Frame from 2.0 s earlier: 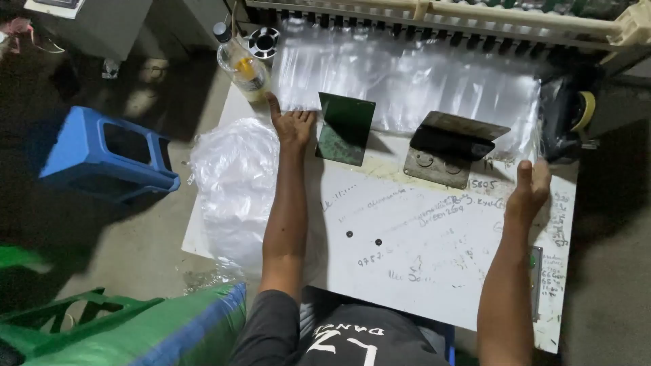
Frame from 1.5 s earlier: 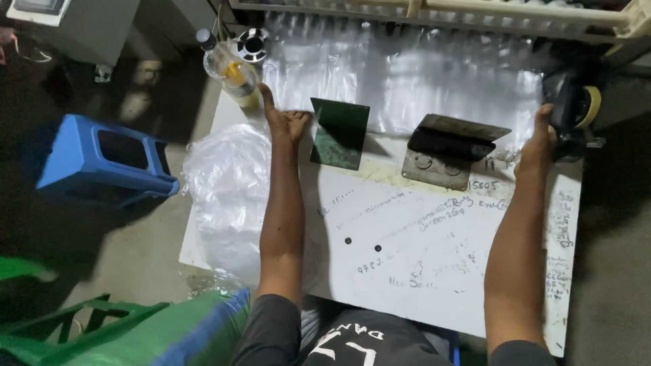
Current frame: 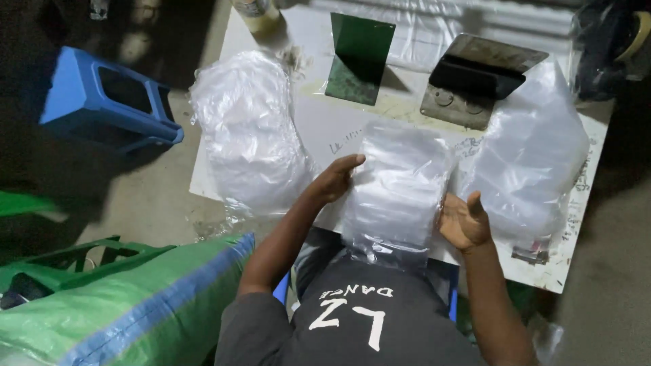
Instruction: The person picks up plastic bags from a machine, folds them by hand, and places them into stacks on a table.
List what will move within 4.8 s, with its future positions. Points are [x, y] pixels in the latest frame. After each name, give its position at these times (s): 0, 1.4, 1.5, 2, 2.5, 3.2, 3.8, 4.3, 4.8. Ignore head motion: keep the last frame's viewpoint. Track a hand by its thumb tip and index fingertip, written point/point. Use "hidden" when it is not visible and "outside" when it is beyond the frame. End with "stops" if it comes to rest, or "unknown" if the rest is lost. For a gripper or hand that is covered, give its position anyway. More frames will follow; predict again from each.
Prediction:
stack of clear plastic bags: [399, 191] [383, 158] [392, 154] [378, 185] [402, 197] [422, 199] [423, 182] [419, 174] [389, 148]
single clear plastic bag: hidden hidden hidden [249, 137] [307, 155] [397, 152] [391, 166] [414, 158] [393, 155]
left hand: [363, 154]/[372, 160] [338, 137]/[318, 130] [362, 164]/[346, 161] [337, 174]/[319, 152] [313, 163]/[310, 168] [371, 161]/[362, 156] [374, 163]/[375, 155] [410, 183]/[412, 180] [425, 232]/[428, 223]
right hand: [481, 191]/[420, 182] [400, 187]/[396, 159] [399, 182]/[395, 161] [388, 209]/[388, 184] [425, 218]/[424, 197] [429, 212]/[427, 192] [402, 197]/[405, 176] [424, 179]/[438, 171] [414, 146]/[404, 139]

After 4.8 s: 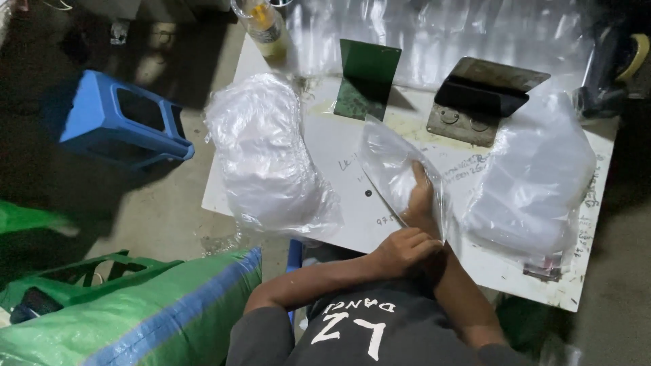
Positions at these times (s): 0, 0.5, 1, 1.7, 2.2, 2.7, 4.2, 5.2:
stack of clear plastic bags: [397, 168] [386, 174] [394, 166] [389, 161] [389, 161] [389, 161] [387, 173] [394, 213]
stack of clear plastic bags: [531, 178] [531, 178] [531, 178] [523, 175] [445, 267] [407, 293] [389, 163] [397, 205]
single clear plastic bag: [402, 175] [394, 175] [402, 168] [401, 165] [401, 165] [401, 165] [401, 175] [395, 215]
left hand: [435, 251]/[438, 242] [400, 178]/[389, 142] [380, 156]/[377, 133] [413, 195]/[392, 159] [413, 280]/[414, 275] [374, 270]/[371, 269] [373, 165]/[364, 137] [292, 185]/[282, 181]
right hand: [421, 165]/[411, 158] [449, 160]/[436, 161] [370, 167]/[392, 132] [555, 158]/[549, 162] [443, 252]/[453, 227] [403, 291]/[371, 284] [354, 167]/[365, 136] [420, 236]/[398, 200]

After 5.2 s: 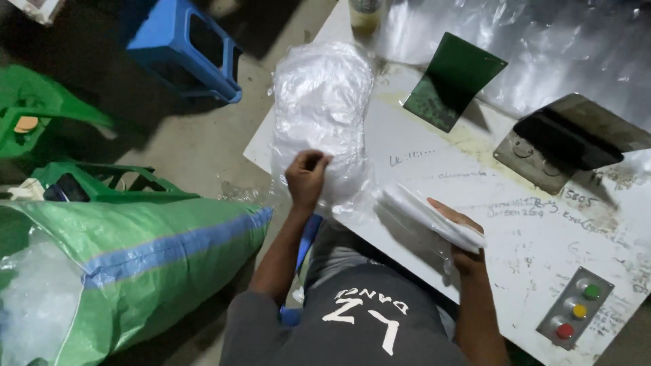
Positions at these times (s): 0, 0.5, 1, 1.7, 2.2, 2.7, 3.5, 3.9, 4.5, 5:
stack of clear plastic bags: [427, 224] [483, 259] [479, 253] [487, 235] [475, 219] [450, 186] [468, 197] [447, 227] [430, 259] [450, 222]
stack of clear plastic bags: [435, 217] [492, 253] [485, 250] [497, 231] [482, 216] [451, 184] [469, 195] [448, 225] [430, 259] [451, 222]
single clear plastic bag: [427, 226] [482, 259] [478, 253] [485, 237] [473, 221] [450, 186] [467, 197] [447, 227] [429, 259] [449, 221]
single clear plastic bag: [323, 127] [432, 189] [505, 217] [475, 211] [472, 207] [463, 191] [485, 201] [453, 227] [435, 259] [464, 223]
left hand: [336, 163]/[327, 156] [443, 214]/[442, 217] [431, 198]/[435, 200] [426, 200]/[422, 207] [444, 222]/[450, 219] [473, 292]/[473, 279] [448, 193]/[461, 169] [432, 219]/[435, 213] [443, 227]/[437, 217] [444, 205]/[438, 206]
right hand: [447, 255]/[435, 212] [495, 277]/[506, 284] [486, 287]/[499, 262] [481, 251]/[494, 235] [482, 236]/[480, 227] [473, 230]/[480, 214] [418, 180]/[450, 154] [449, 228]/[449, 214] [457, 235]/[468, 233] outside

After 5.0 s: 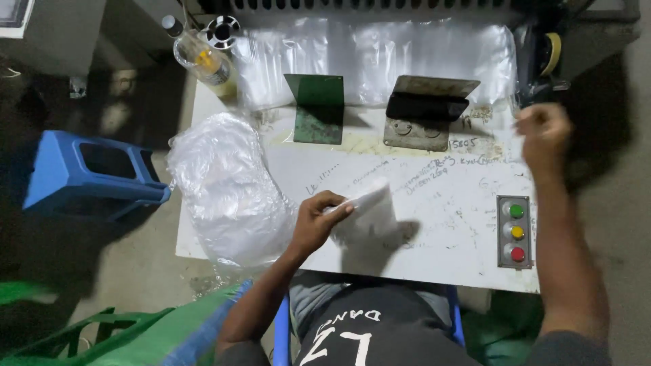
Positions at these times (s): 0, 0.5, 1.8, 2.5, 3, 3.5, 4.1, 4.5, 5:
stack of clear plastic bags: [366, 219] [350, 180] [645, 236] hidden hidden hidden hidden hidden hidden
stack of clear plastic bags: [366, 219] [350, 180] [645, 236] hidden hidden hidden hidden hidden hidden
single clear plastic bag: [366, 219] [350, 180] [645, 236] hidden hidden hidden hidden hidden hidden
single clear plastic bag: [366, 219] [350, 180] [645, 236] hidden hidden hidden hidden hidden hidden
left hand: [353, 208]/[351, 210] [359, 207]/[357, 201] [388, 205]/[386, 201] [275, 141]/[276, 151] [240, 109]/[265, 122] [242, 78]/[266, 94] [240, 71]/[268, 88] [235, 76]/[250, 82] [225, 66]/[258, 65]
right hand: [519, 119]/[514, 120] [563, 89]/[563, 98] [621, 259]/[638, 268] [589, 277]/[595, 276] [435, 169]/[436, 165] [443, 167]/[442, 164] [442, 165]/[442, 164] [442, 164]/[441, 163] [457, 155]/[466, 148]

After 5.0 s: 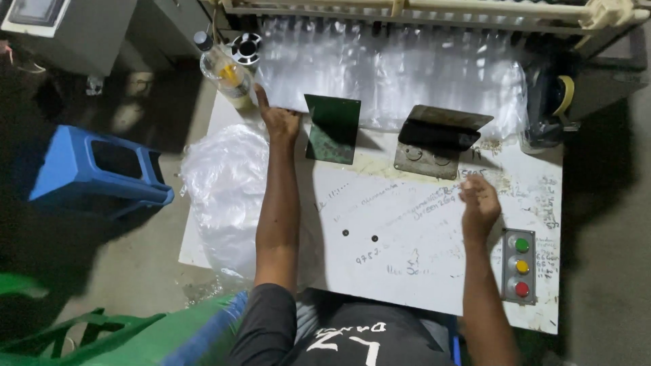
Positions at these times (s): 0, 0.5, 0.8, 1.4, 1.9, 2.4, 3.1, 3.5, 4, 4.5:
stack of clear plastic bags: [313, 71] [311, 72] [311, 68] [240, 65] [380, 235] [381, 209] [376, 222] [376, 211] [367, 235] [400, 240]
stack of clear plastic bags: [450, 83] [450, 83] [444, 77] [511, 111] [490, 204] stops
single clear plastic bag: hidden hidden hidden hidden hidden hidden hidden hidden [232, 195] [282, 214]
left hand: [249, 79]/[279, 80] [255, 87]/[265, 89] [270, 65]/[281, 71] [265, 83]/[248, 81] [358, 214]/[356, 205] [367, 196]/[362, 192] [348, 218]/[348, 218] [348, 212]/[335, 207] [315, 233]/[304, 216] [314, 229]/[316, 228]
right hand: [466, 181]/[475, 176] [534, 95]/[522, 104] [486, 72]/[511, 77] [526, 148]/[538, 139] [422, 248]/[409, 214] [395, 193]/[395, 192] [376, 271]/[405, 224] [382, 229]/[380, 221] [372, 248]/[375, 239] [407, 255]/[412, 245]

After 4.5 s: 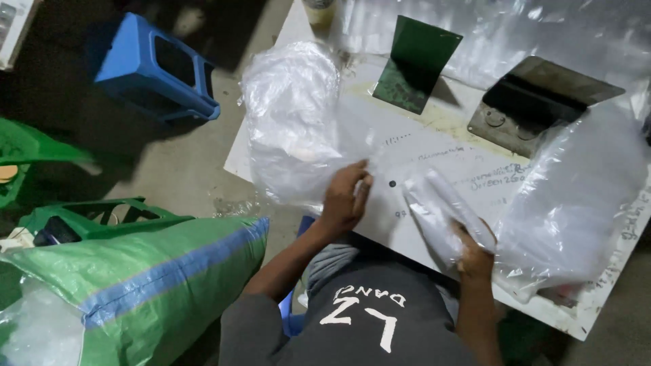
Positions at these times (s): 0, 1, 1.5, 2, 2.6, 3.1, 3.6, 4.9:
stack of clear plastic bags: [446, 213] [452, 209] [456, 200] [464, 204] [435, 176] [402, 181] [399, 177] [402, 173]
single clear plastic bag: [341, 153] [447, 181] [456, 182] [459, 185] [440, 179] [410, 183] [403, 178] [410, 175]
thin clear plastic bag: hidden hidden hidden hidden hidden hidden [470, 53] [404, 170]
left hand: [368, 177]/[370, 177] [420, 175]/[419, 173] [410, 183]/[425, 174] [434, 203]/[438, 192] [460, 255]/[465, 249] [412, 179]/[412, 152] [405, 170]/[409, 152] [404, 180]/[399, 148]
right hand: [453, 230]/[461, 222] [465, 223]/[469, 215] [456, 216]/[456, 203] [459, 210]/[459, 199] [470, 180]/[448, 178] [444, 166]/[441, 164] [478, 60]/[469, 68] [393, 188]/[389, 184]

